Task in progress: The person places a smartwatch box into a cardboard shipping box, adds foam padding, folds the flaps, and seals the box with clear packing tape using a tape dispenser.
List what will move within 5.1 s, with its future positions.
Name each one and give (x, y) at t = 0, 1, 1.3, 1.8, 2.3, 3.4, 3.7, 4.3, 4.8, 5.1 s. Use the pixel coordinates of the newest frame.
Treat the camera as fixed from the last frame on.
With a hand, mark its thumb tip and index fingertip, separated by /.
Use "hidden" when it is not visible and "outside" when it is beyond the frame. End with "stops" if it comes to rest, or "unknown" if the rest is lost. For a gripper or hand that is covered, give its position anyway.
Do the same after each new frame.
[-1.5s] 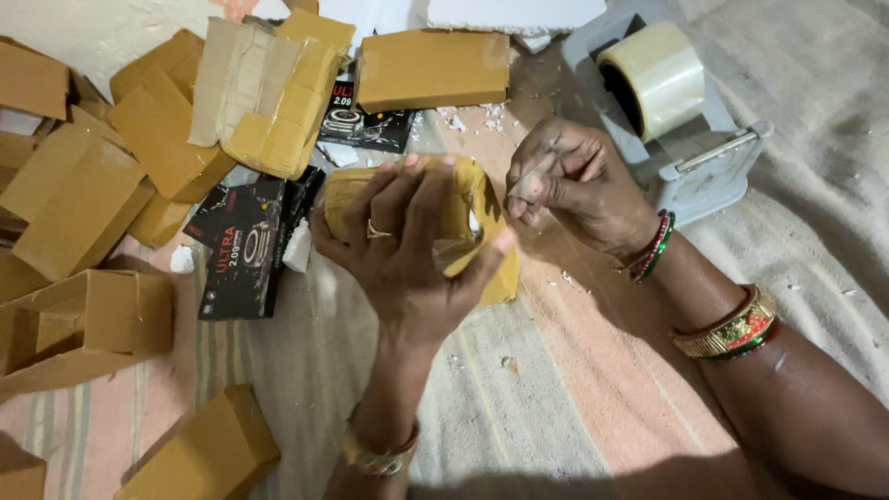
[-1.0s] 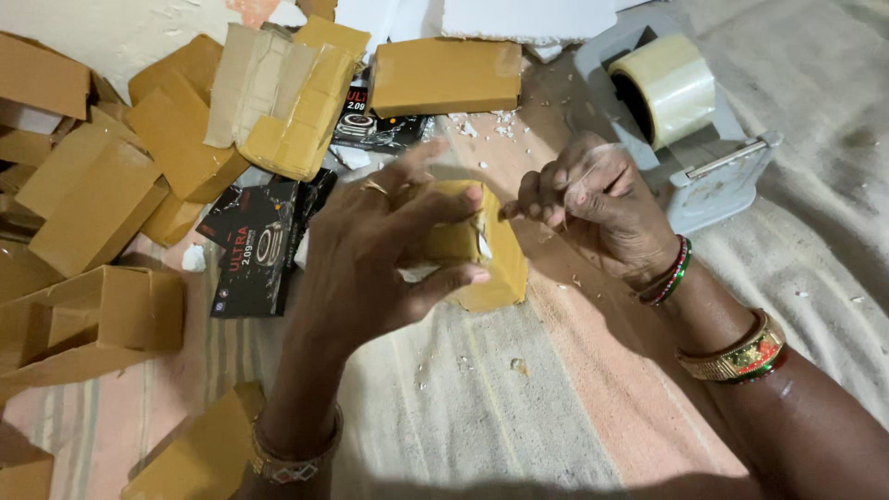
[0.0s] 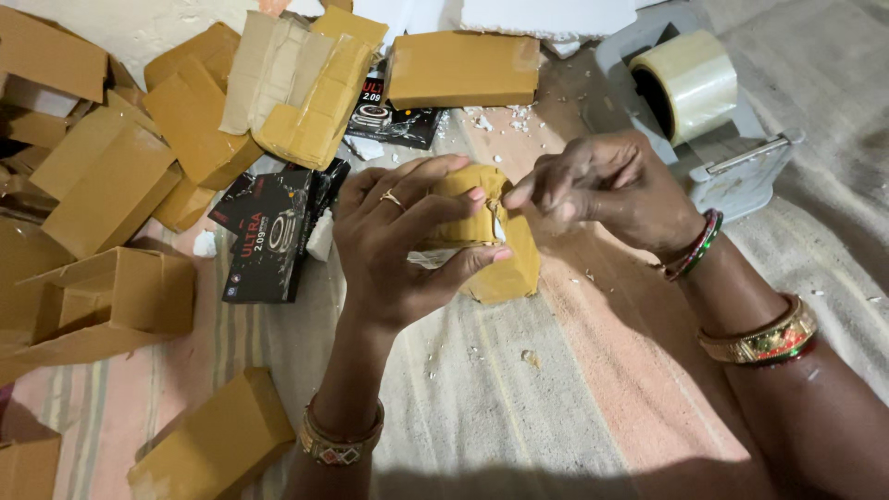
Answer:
taped yellow-brown cardboard shipping box: (475, 231) (478, 236) (479, 239) (474, 243) (452, 252) (436, 263) (426, 253) (452, 255) (462, 238) (529, 309)
strip of clear tape: (553, 211) (547, 221) (519, 216) (503, 225) (482, 237) hidden hidden hidden hidden hidden
left hand: (509, 246)/(473, 205) (505, 244)/(478, 207) (507, 245)/(479, 207) (510, 262)/(475, 223) (517, 225)/(465, 217) (403, 232)/(378, 233) (399, 231)/(392, 225) (430, 233)/(436, 198) (491, 274)/(468, 147) (459, 256)/(433, 188)
right hand: (558, 210)/(560, 202) (557, 221)/(555, 221) (524, 226)/(525, 214) (509, 220)/(548, 77) (500, 246)/(471, 224) (449, 229)/(453, 150) (422, 225)/(403, 187) (456, 161)/(412, 185) (461, 291)/(492, 162) (497, 269)/(497, 215)

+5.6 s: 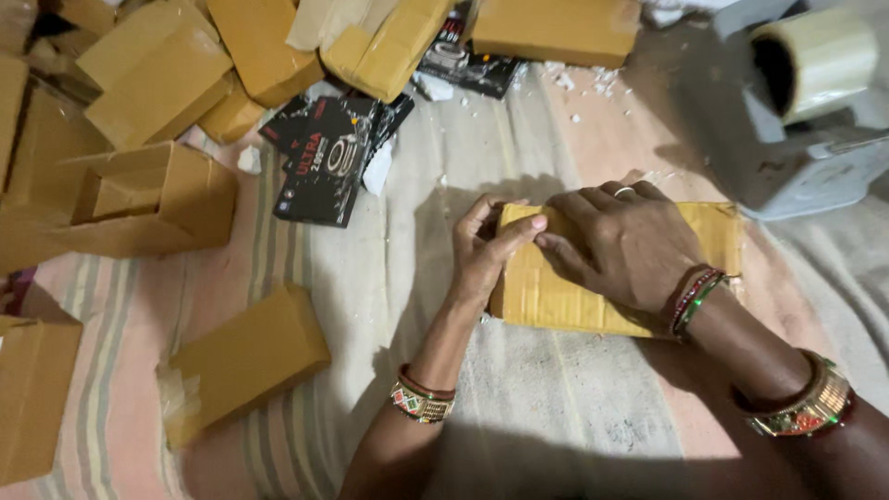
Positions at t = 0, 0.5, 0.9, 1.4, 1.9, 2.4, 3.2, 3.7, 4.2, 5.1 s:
taped yellow-brown cardboard shipping box: (611, 269) (626, 270) (583, 171) (582, 168) (579, 159) (574, 165) (570, 182) (566, 180) (566, 179) (554, 161)
strip of clear tape: hidden hidden hidden hidden hidden hidden hidden (870, 170) (841, 194) (520, 237)
left hand: (538, 222)/(528, 209) (539, 231)/(529, 204) (556, 248)/(522, 226) (541, 258)/(517, 244) (519, 260)/(515, 235) (535, 250)/(520, 247) (533, 247)/(527, 253) (528, 243)/(520, 248) (526, 243)/(520, 240) (535, 249)/(507, 244)
right hand: (543, 240)/(558, 209) (551, 249)/(570, 201) (587, 218)/(566, 182) (554, 272)/(535, 256) (541, 266)/(523, 242) (545, 251)/(529, 235) (872, 94)/(868, 102) outside/(882, 183) (832, 204)/(831, 206) (534, 248)/(521, 215)

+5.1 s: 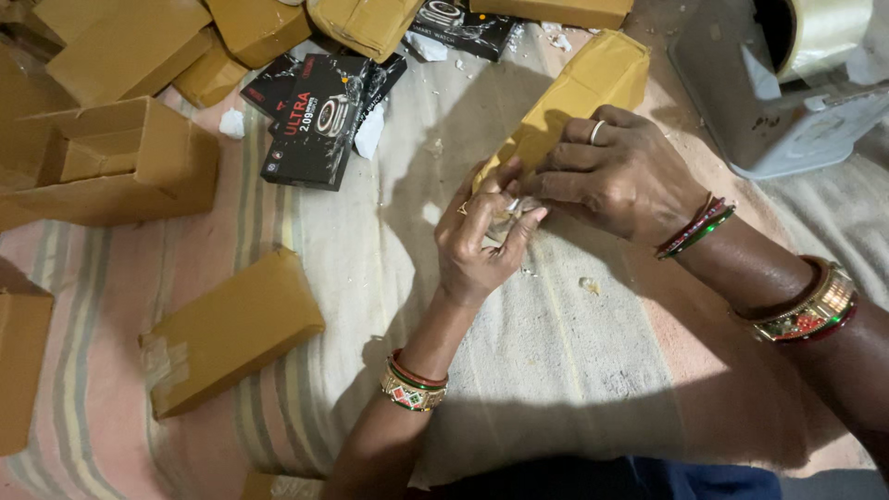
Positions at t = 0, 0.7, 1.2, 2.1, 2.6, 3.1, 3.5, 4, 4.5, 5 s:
taped yellow-brown cardboard shipping box: (563, 118) (562, 128) (564, 134) (570, 135) (571, 135) (570, 139) (562, 133) (534, 136) (535, 147) (626, 107)
left hand: (541, 208)/(513, 202) (533, 203)/(507, 193) (519, 197)/(503, 192) (494, 193)/(500, 180) (493, 210)/(497, 195) (483, 208)/(491, 196) (477, 198)/(475, 155) (477, 175)/(452, 149) (496, 182)/(479, 154) (550, 211)/(501, 123)
right hand: (538, 210)/(527, 175) (543, 208)/(502, 158) (541, 206)/(505, 159) (533, 149)/(504, 124) (489, 213)/(510, 152) (512, 221)/(489, 184) (549, 189)/(536, 112) (627, 71)/(611, 51) (612, 94)/(603, 85) (686, 105)/outside

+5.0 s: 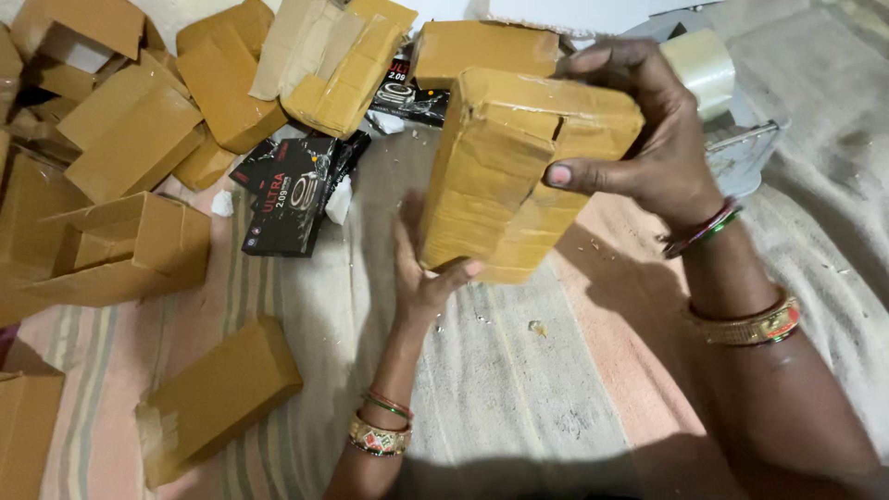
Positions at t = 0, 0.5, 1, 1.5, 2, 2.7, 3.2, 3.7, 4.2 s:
strip of clear tape: hidden hidden hidden hidden hidden hidden (723, 110) (768, 133) (809, 162)
left hand: (479, 263)/(430, 193) (501, 192)/(466, 135) (507, 153)/(467, 124) (521, 172)/(460, 112) (532, 178)/(468, 113) (522, 159)/(465, 108) (524, 158)/(465, 109) (516, 149)/(455, 104) (515, 150)/(456, 104)
right hand: (550, 172)/(573, 73) (543, 159)/(543, 85) (546, 115)/(549, 86) (525, 144)/(547, 93) (530, 141)/(557, 94) (611, 119)/(654, 54) (740, 101)/(747, 111) (780, 139)/(785, 145) (826, 140)/(829, 149)

